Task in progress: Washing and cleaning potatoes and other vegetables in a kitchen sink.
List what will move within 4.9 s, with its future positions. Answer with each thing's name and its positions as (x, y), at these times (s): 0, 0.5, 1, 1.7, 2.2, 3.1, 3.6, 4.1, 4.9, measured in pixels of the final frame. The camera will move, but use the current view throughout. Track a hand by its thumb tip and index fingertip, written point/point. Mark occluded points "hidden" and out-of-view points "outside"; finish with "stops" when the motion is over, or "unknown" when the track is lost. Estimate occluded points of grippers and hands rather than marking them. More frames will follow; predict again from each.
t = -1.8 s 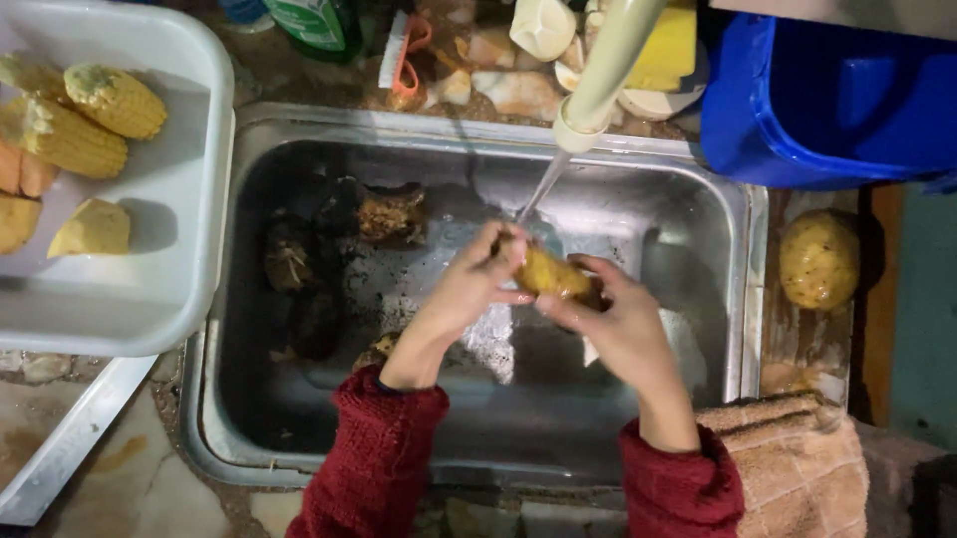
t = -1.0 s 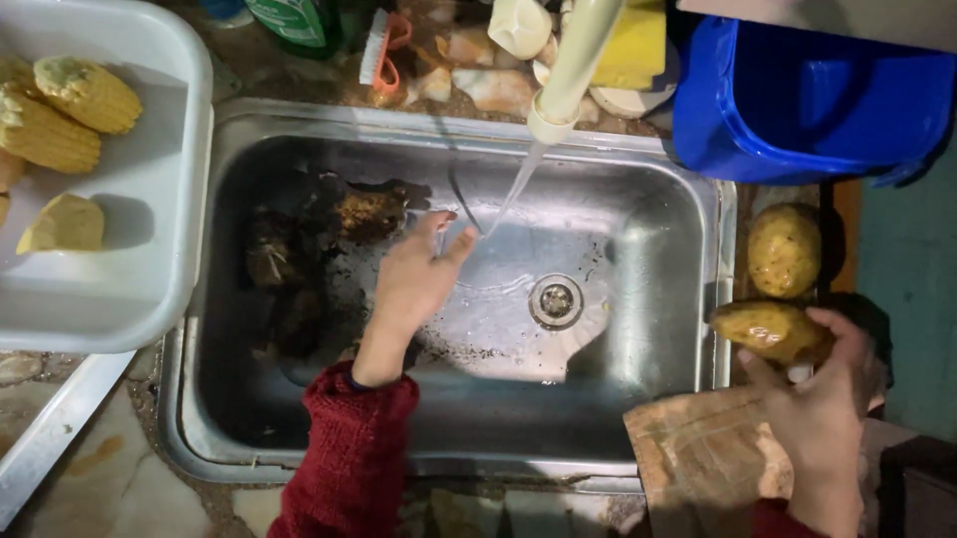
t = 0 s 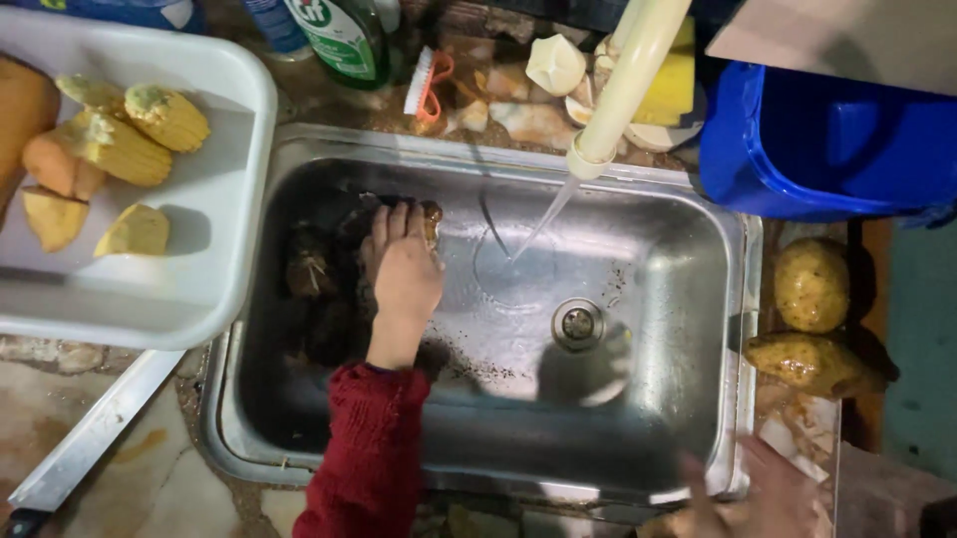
oval speckled potato: (309, 266) (309, 266) (397, 258) (532, 244) (523, 247) (537, 235) (548, 233) (542, 236) (514, 244)
left hand: (437, 249)/(419, 211) (417, 252)/(392, 200) (350, 271)/(316, 237) (533, 219)/(520, 199) (514, 235)/(509, 226) (502, 221)/(504, 216) (494, 218)/(500, 215) (485, 221)/(489, 215) (494, 215)/(525, 230)
right hand: (655, 440)/(700, 411) (543, 274)/(556, 263) (543, 262)/(559, 258) (567, 218)/(534, 228) (544, 220)/(542, 211) (581, 216)/(566, 216) (556, 222)/(574, 199) (536, 238)/(565, 201) (548, 214)/(552, 174)

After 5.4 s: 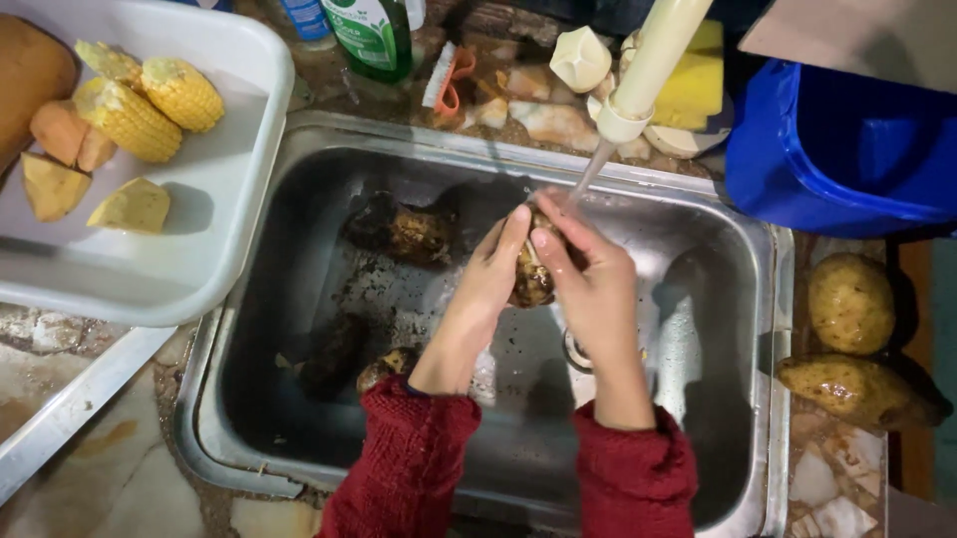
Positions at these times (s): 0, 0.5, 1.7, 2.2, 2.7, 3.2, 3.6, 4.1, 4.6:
oval speckled potato: (531, 262) (515, 236) (538, 241) (528, 244) (553, 263) (547, 251) (532, 245) (540, 238) (547, 239)
left hand: (519, 213)/(539, 220) (497, 215)/(507, 206) (562, 217)/(544, 203) (525, 201)/(531, 211) (546, 221)/(555, 263) (509, 226)/(533, 265) (494, 215)/(515, 250) (499, 212)/(512, 241) (505, 218)/(511, 236)
right hand: (539, 235)/(546, 198) (528, 237)/(538, 214) (581, 216)/(550, 258) (560, 212)/(554, 217) (584, 211)/(582, 202) (562, 219)/(566, 211) (540, 225)/(550, 205) (522, 241)/(547, 203) (538, 226)/(554, 209)

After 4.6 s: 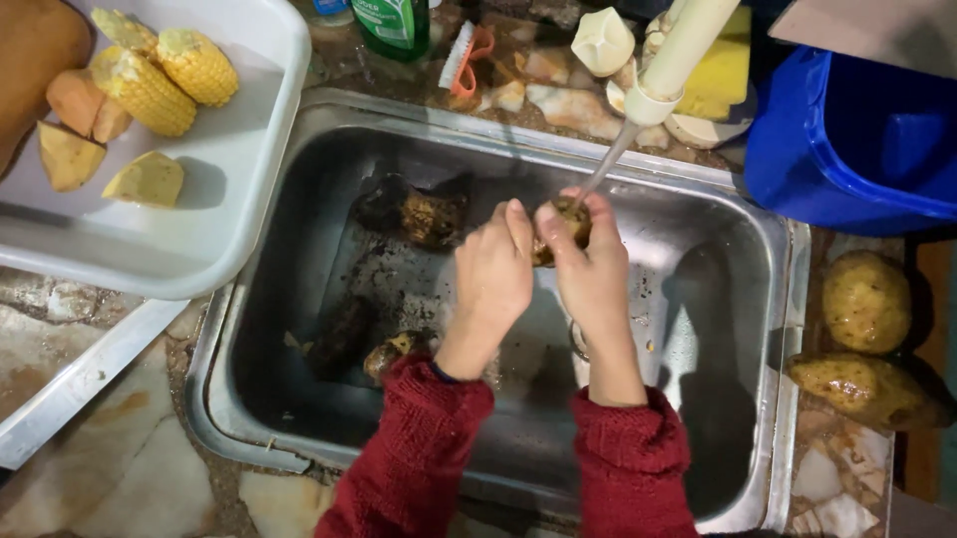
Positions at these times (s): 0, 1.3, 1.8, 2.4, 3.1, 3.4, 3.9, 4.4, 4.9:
oval speckled potato: (559, 229) (542, 227) (548, 229) (539, 219) (556, 223) (556, 217) (529, 227) (530, 237) (531, 247)
orange scrub brush: (465, 60) (465, 60) (465, 60) (465, 60) (465, 60) (465, 60) (465, 60) (452, 55) (557, 246)
left hand: (517, 206)/(522, 225) (507, 199)/(512, 195) (514, 200)/(519, 196) (485, 202)/(519, 209) (557, 205)/(560, 219) (540, 194)/(559, 207) (517, 195)/(527, 186) (517, 284)/(541, 272) (514, 215)/(525, 196)
right hand: (551, 215)/(567, 198) (573, 218)/(563, 196) (565, 214)/(564, 198) (591, 193)/(559, 175) (581, 203)/(572, 183) (585, 196)/(568, 169) (546, 230)/(542, 210) (436, 100)/(445, 72) (533, 266)/(563, 199)

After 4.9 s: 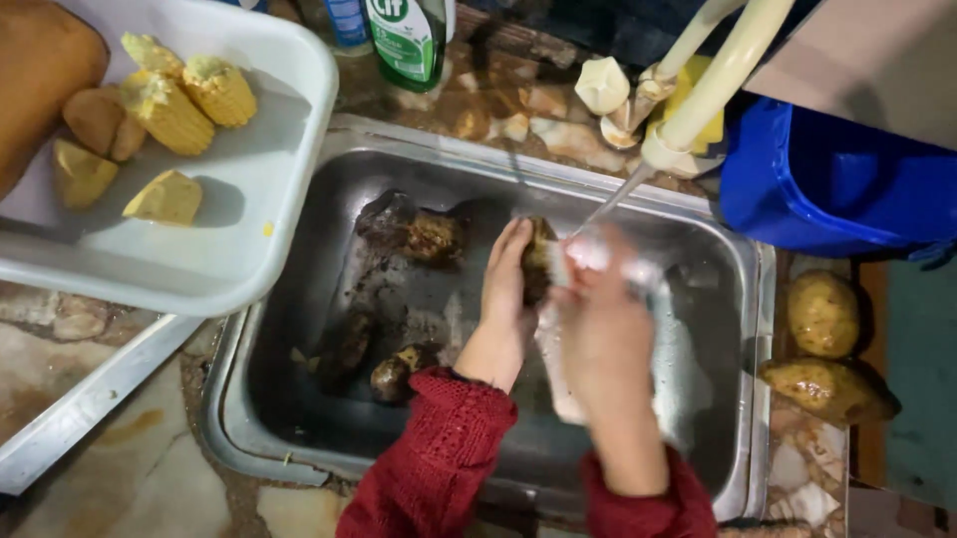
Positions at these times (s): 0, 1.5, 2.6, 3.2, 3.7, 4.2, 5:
oval speckled potato: (537, 260) (547, 237) (534, 227) (550, 239) (546, 227) (557, 236) (545, 258)
orange scrub brush: (574, 262) (556, 255) (568, 253) (581, 246) (568, 249) (589, 237) (561, 209)
left hand: (523, 230)/(530, 212) (530, 222)/(533, 215) (529, 218)/(519, 211) (523, 209)/(549, 209) (508, 214)/(551, 214) (517, 219)/(559, 218) (520, 222)/(558, 219)
right hand: (549, 280)/(579, 219) (574, 261)/(587, 233) (579, 262)/(594, 240) (586, 256)/(599, 233) (583, 269)/(591, 249) (593, 262)/(605, 241) (572, 230)/(580, 208)

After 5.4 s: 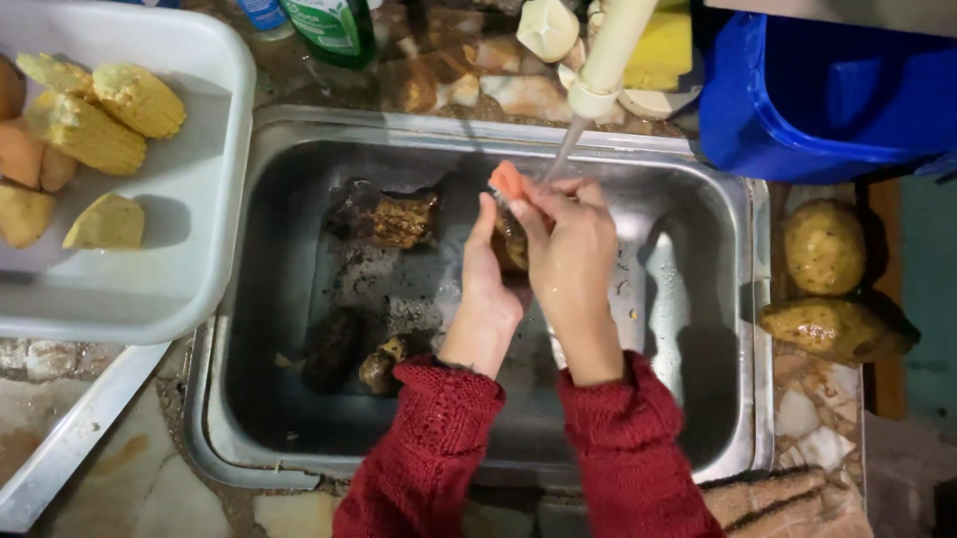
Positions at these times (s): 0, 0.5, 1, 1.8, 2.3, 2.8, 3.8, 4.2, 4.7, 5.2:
oval speckled potato: (511, 238) (510, 218) (517, 236) (501, 222) (511, 240) (509, 217) (514, 242) (519, 233) (515, 248) (511, 226)
orange scrub brush: (510, 185) (513, 222) (519, 193) (506, 257) (512, 198) (507, 239) (525, 183) (534, 170) (525, 197) (553, 261)
left hand: (476, 196)/(516, 190) (475, 201)/(529, 204) (490, 217)/(533, 209) (479, 217)/(482, 187) (485, 220)/(497, 193) (472, 204)/(520, 197) (502, 213)/(503, 198) (506, 209)/(512, 195) (507, 213)/(508, 192) (509, 214)/(501, 183)
right hand: (520, 215)/(529, 189) (526, 235)/(532, 210) (519, 218)/(518, 193) (522, 261)/(520, 233) (525, 230)/(529, 205) (515, 245)/(519, 215) (546, 199)/(543, 185) (547, 191)/(550, 175) (530, 209)/(534, 189) (575, 237)/(572, 238)

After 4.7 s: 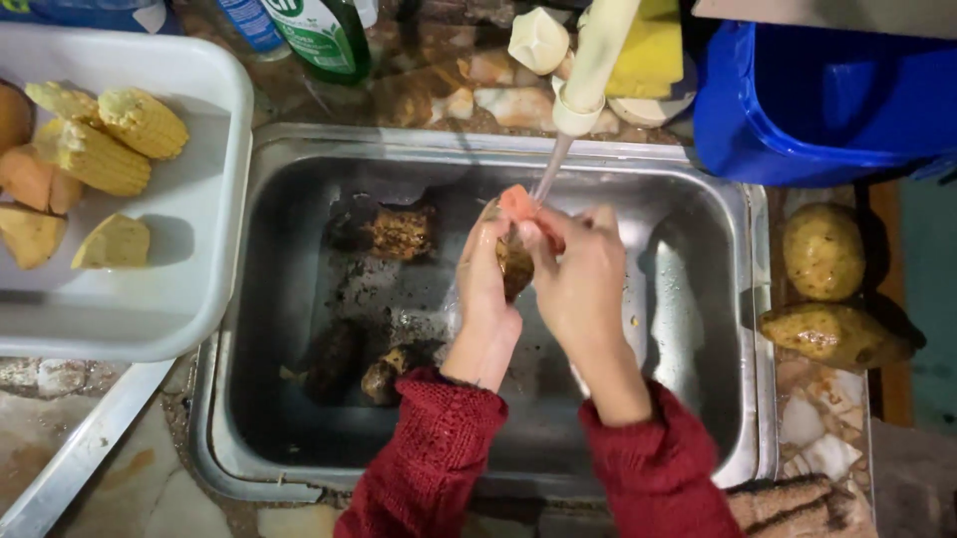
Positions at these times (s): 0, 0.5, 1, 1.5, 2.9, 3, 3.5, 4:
oval speckled potato: (513, 257) (508, 236) (495, 240) (498, 238) (511, 230) (509, 231) (501, 241) (479, 215)
orange scrub brush: (520, 208) (551, 270) (539, 268) (551, 285) (555, 226) (538, 217) (523, 198) (547, 231)
left hand: (504, 223)/(506, 202) (505, 224)/(498, 193) (510, 230)/(503, 198) (512, 229)/(503, 193) (498, 199)/(499, 188) (500, 201)/(499, 188) (512, 220)/(502, 195) (478, 192)/(453, 175)
right hand: (526, 219)/(530, 199) (572, 246)/(570, 247) (534, 210)/(530, 217) (556, 244)/(551, 241) (545, 229)/(565, 196) (538, 228)/(551, 191) (528, 216)/(532, 180) (537, 233)/(543, 195)

